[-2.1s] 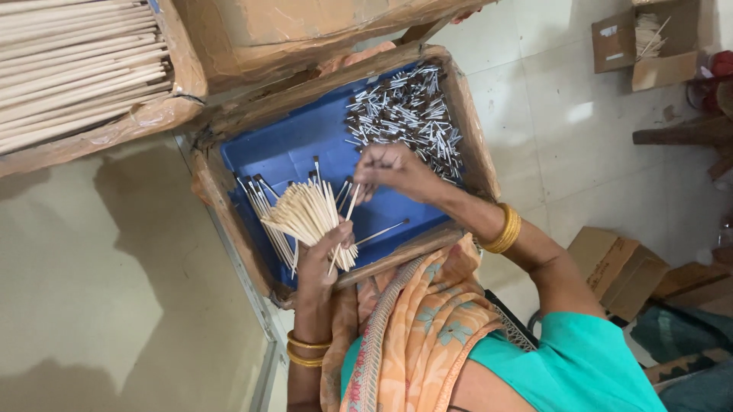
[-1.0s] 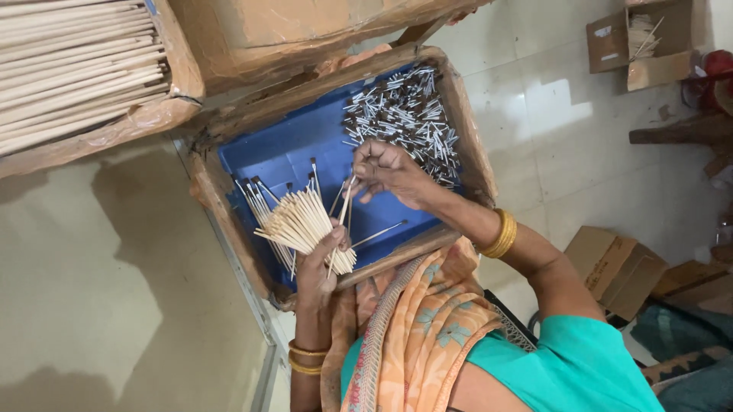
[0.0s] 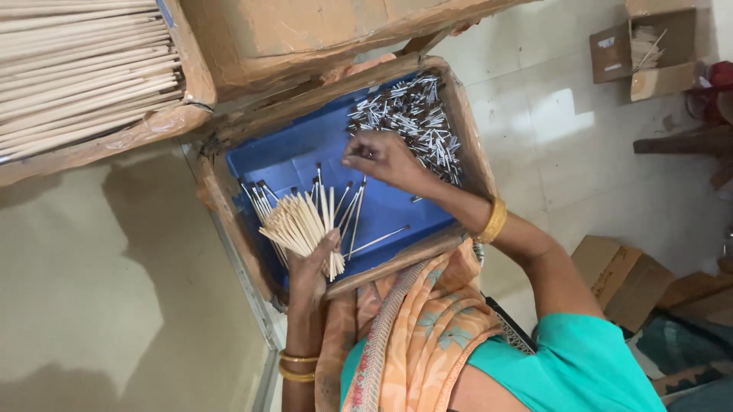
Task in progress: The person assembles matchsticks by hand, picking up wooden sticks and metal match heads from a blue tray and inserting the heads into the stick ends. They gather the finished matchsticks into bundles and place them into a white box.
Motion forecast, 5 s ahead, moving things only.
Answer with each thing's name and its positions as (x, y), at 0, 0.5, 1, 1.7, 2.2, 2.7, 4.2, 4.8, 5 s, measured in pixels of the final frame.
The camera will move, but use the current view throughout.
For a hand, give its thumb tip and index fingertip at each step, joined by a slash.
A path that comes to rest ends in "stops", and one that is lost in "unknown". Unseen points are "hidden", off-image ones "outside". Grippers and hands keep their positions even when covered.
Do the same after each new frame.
bundle of wooden sticks: (304, 230) (313, 228) (309, 240) (308, 229) (341, 239) (304, 237) (353, 244) (307, 239) (308, 229)
single wooden stick: hidden hidden hidden (340, 225) (350, 206) hidden hidden hidden hidden
left hand: (333, 236)/(318, 220) (343, 234)/(342, 227) (334, 244)/(324, 233) (336, 234)/(336, 226) (349, 240)/(336, 227) (335, 238)/(324, 226) (358, 236)/(345, 221) (335, 240)/(312, 225) (339, 233)/(317, 219)
right hand: (348, 163)/(350, 158) (359, 179)/(360, 184) (371, 162)/(362, 149) (358, 168)/(357, 171) (350, 185)/(354, 187) (350, 162)/(349, 153) (356, 181)/(364, 184) (359, 149)/(359, 140) (359, 149)/(356, 137)

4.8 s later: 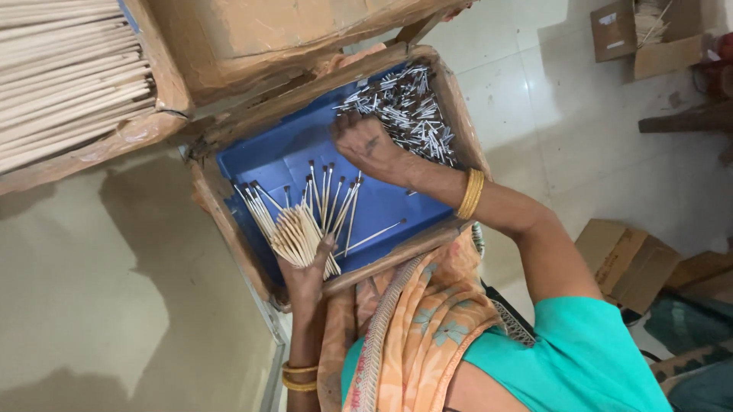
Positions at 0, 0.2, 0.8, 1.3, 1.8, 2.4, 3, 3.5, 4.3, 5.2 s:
bundle of wooden sticks: (300, 238) (300, 227) (299, 226) (301, 225) (329, 228) (292, 223) (338, 236) (287, 234) (328, 237) (295, 225)
single wooden stick: hidden hidden hidden hidden hidden (326, 222) (338, 201) hidden hidden hidden
left hand: (328, 237)/(305, 223) (332, 230)/(310, 216) (331, 231)/(330, 221) (330, 233)/(329, 222) (338, 236)/(324, 219) (325, 227)/(322, 218) (342, 239)/(326, 222) (317, 239)/(304, 228) (339, 235)/(325, 227) (326, 226)/(324, 218)
right hand: (349, 142)/(349, 132) (350, 142)/(346, 130) (354, 166)/(352, 169) (350, 177)/(348, 181) (346, 172)/(357, 165) (342, 163)/(343, 165) (342, 178)/(344, 183) (342, 140)/(335, 130) (336, 178)/(340, 183) (339, 160)/(337, 165)

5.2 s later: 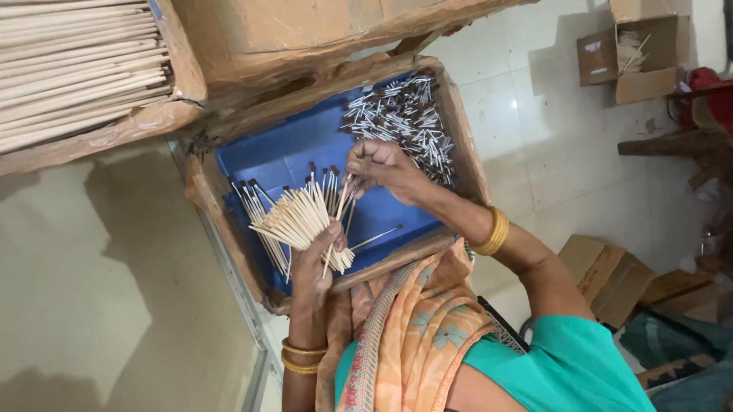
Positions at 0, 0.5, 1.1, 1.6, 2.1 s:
bundle of wooden sticks: (305, 225) (332, 243) (333, 239) (300, 228) (309, 229)
single wooden stick: (337, 222) (343, 207) hidden hidden hidden
right hand: (353, 164)/(350, 168) (347, 184)/(349, 188) (352, 164)/(354, 163) (363, 138)/(355, 128) (361, 170)/(361, 171)

